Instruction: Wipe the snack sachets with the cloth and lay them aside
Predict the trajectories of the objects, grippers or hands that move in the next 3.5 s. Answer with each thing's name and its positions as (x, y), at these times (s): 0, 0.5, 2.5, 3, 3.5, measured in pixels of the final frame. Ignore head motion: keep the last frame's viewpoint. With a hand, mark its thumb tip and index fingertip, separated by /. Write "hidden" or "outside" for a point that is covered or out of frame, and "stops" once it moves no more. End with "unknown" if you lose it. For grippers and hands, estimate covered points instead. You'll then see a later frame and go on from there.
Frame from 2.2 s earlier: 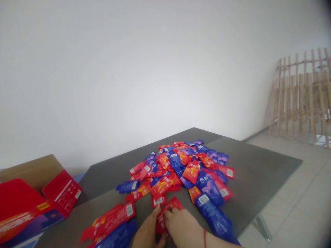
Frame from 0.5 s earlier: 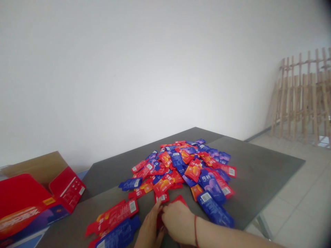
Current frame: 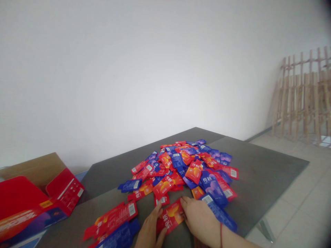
left hand: (159, 230)/(161, 206) (158, 231)/(160, 207) (164, 232)/(170, 215) unknown
right hand: (188, 212)/(180, 203) (174, 241)/(168, 231) (189, 218)/(180, 208) (186, 216)/(181, 210) (183, 219)/(181, 215)

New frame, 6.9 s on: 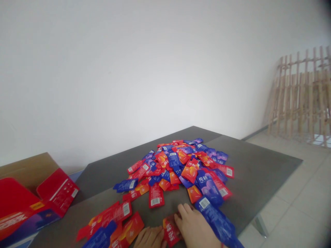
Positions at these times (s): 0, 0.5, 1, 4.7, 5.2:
red and orange snack sachet: (172, 231) (176, 226) (184, 229) (174, 223) (177, 223)
blue snack sachet: (215, 218) (215, 218) (224, 220) (200, 184) (200, 184)
right hand: (183, 221)/(178, 219) (192, 222)/(184, 216) (190, 223)/(182, 218) outside/(169, 244) outside/(167, 241)

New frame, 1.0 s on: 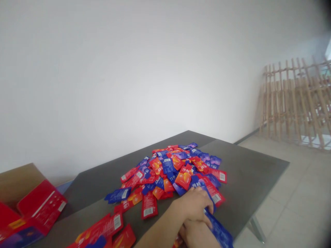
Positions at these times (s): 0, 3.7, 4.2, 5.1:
red and orange snack sachet: (179, 240) (168, 234) (171, 234) (169, 245)
blue snack sachet: (217, 228) (194, 190) stops
left hand: (212, 226)/(212, 215) outside/(156, 244) (187, 224)/(183, 216) (170, 219)/(177, 212)
right hand: (185, 233)/(177, 228) outside outside (185, 225)/(177, 219)

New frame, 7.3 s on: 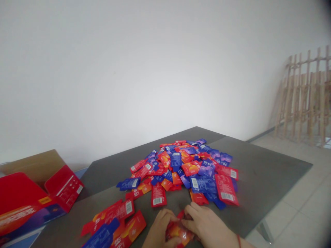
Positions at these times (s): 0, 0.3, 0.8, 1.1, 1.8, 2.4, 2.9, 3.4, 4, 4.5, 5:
red and orange snack sachet: (180, 231) (181, 230) (180, 231) (180, 229) (181, 225) (171, 216) (174, 218) (177, 221) (178, 213) (177, 220) (175, 221)
left hand: (178, 243)/(179, 227) (177, 243)/(178, 228) (178, 243)/(179, 227) (174, 245)/(179, 218) (178, 235)/(178, 216) (172, 216)/(167, 214) (159, 228)/(170, 204) (176, 234)/(172, 217) (169, 237)/(172, 221) (173, 240)/(172, 218) (172, 242)/(172, 218)
right hand: (187, 231)/(187, 227) (188, 226)/(188, 224) (187, 223)/(185, 220) (193, 230)/(191, 228) (197, 231)/(195, 229) (192, 227)/(187, 222) (185, 244)/(187, 240) (183, 220)/(181, 218) (172, 235)/(172, 229) (186, 219)/(181, 214) (181, 229)/(180, 221)

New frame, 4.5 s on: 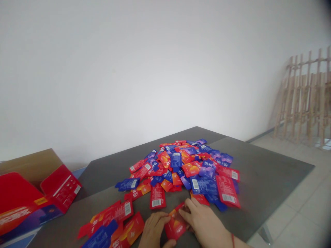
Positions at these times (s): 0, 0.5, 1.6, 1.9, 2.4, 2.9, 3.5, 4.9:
red and orange snack sachet: (177, 222) (175, 223) (176, 223) (176, 217) (175, 223) (178, 222) (176, 222) (178, 209)
left hand: (173, 243)/(172, 220) (172, 244)/(172, 220) (166, 241)/(165, 208) (166, 239)/(167, 208) (166, 238)/(166, 210) (165, 239)/(168, 211) (166, 239)/(169, 211) (161, 239)/(177, 230)
right hand: (186, 221)/(181, 215) (182, 232)/(180, 223) (186, 220)/(182, 215) (170, 229)/(169, 224) (184, 210)/(180, 211) (197, 217)/(190, 211) (186, 227)/(181, 215) (195, 222)/(187, 220)

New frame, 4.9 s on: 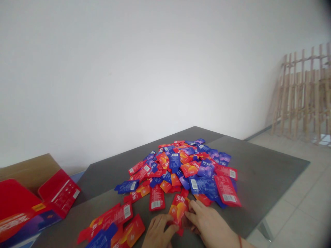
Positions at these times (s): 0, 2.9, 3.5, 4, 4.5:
red and orange snack sachet: (178, 210) (173, 229) (172, 231) (179, 216) (174, 229)
left hand: (162, 241)/(177, 231) (169, 247)/(167, 221) (173, 247)/(169, 221) (160, 237)/(161, 213) outside/(166, 217)
right hand: (195, 223)/(187, 221) (178, 229)/(176, 224) (175, 229)/(177, 227) (162, 243)/(164, 238) (186, 231)/(185, 221)

